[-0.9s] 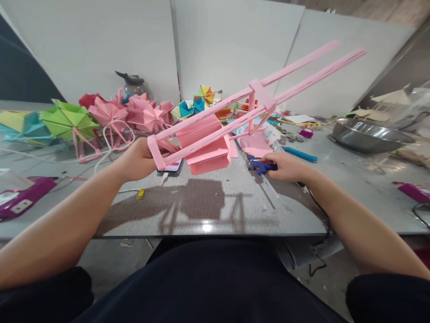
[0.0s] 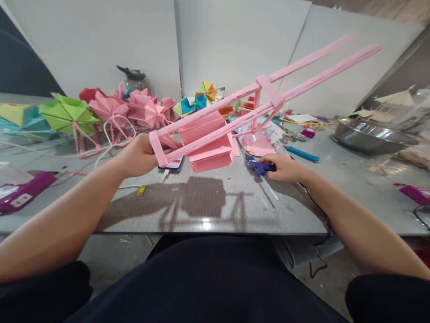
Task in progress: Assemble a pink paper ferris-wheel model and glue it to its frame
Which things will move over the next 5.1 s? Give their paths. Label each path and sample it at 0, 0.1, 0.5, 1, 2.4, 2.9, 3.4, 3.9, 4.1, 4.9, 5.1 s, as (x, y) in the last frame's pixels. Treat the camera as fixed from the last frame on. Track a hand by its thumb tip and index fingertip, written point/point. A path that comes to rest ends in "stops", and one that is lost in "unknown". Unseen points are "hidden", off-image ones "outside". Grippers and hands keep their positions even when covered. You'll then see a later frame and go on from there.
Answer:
blue hot glue gun: (261, 167) (261, 167) (266, 170) (258, 173) stops
left hand: (198, 169)/(199, 145) (201, 169)/(202, 146) (184, 159)/(187, 155) (185, 160)/(187, 154) (184, 159)/(186, 156) stops
right hand: (268, 175)/(258, 169) (268, 175)/(258, 170) (273, 177)/(264, 174) (263, 180)/(255, 174) (249, 152)/(252, 156) (251, 152)/(253, 156) (252, 152)/(253, 156) (253, 157)/(252, 156) (252, 158)/(253, 157) (250, 156)/(255, 154) (250, 156)/(255, 154)

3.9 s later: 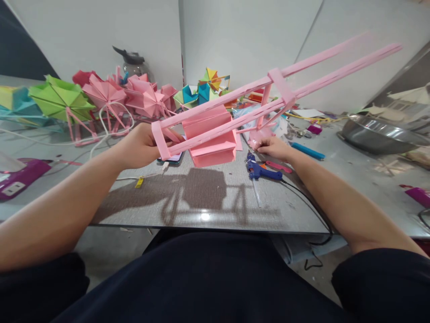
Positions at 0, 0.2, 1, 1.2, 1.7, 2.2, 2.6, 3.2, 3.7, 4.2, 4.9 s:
pink paper ferris-wheel model with frame: (214, 134) (214, 134) (212, 134) (212, 134) (212, 134) (213, 134) (212, 134) (218, 138) (222, 143) (218, 150) (218, 151)
left hand: (182, 149)/(184, 149) (183, 149)/(184, 148) (181, 150)/(185, 147) (181, 150)/(185, 148) (181, 151)/(184, 148) (178, 151)/(185, 147) (180, 153)/(184, 151) (188, 158)/(187, 161) (196, 161)/(198, 164) (190, 166)/(196, 165) (184, 168)/(194, 167)
right hand: (255, 152)/(255, 151) (255, 153)/(255, 152) (252, 151)/(258, 149) (252, 151)/(258, 149) (252, 151)/(258, 151) (262, 156)/(268, 155) (275, 170)/(275, 162) (269, 140)/(272, 132) (265, 138)/(272, 136) (257, 147)/(262, 143) (255, 147)/(259, 145)

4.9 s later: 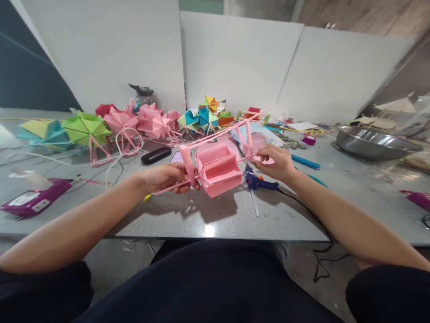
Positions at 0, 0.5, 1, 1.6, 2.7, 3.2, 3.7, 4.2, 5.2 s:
pink paper ferris-wheel model with frame: (218, 165) (218, 164) (219, 162) (220, 162) (221, 162) (220, 162) (222, 162) (222, 162) (229, 166)
left hand: (187, 182)/(197, 181) (191, 182)/(197, 179) (191, 179)/(197, 176) (192, 178)/(199, 175) (190, 181)/(200, 172) (191, 180)/(200, 172) (190, 178)/(196, 178) (191, 179)/(196, 179) (202, 188)/(203, 193)

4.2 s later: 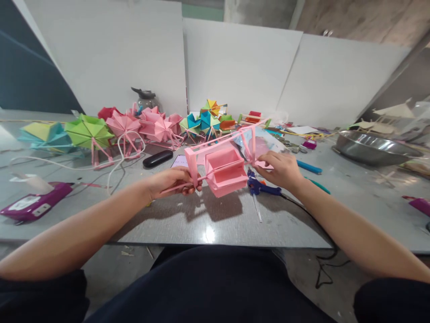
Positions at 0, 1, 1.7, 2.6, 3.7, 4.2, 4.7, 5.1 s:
pink paper ferris-wheel model with frame: (224, 166) (232, 170) (233, 172) stops
left hand: (194, 183)/(199, 183) (205, 193)/(206, 197) (208, 199)/(209, 200) stops
right hand: (254, 164)/(257, 162) (258, 166)/(260, 164) (258, 167)/(260, 164) (267, 160)/(265, 160) (266, 163)/(265, 165) (265, 164)/(265, 164) (261, 164)/(260, 163) (257, 170)/(258, 167)

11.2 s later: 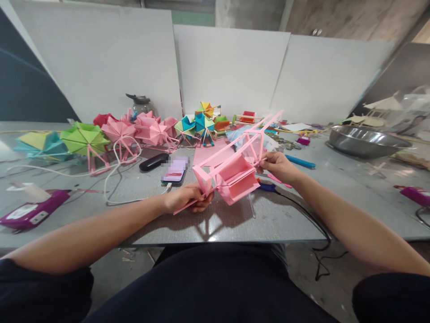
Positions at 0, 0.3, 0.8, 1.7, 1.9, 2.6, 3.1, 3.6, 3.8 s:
pink paper ferris-wheel model with frame: (233, 171) (234, 172) (234, 172) (234, 172) (234, 172) (239, 168) (234, 164) (231, 163) (230, 162)
left hand: (204, 202)/(206, 201) (204, 203)/(207, 201) (205, 202)/(207, 200) (205, 203)/(206, 201) (205, 203)/(208, 200) (202, 196)/(216, 193) (211, 190)/(212, 187) (198, 177)/(205, 186) (196, 171)/(204, 182)

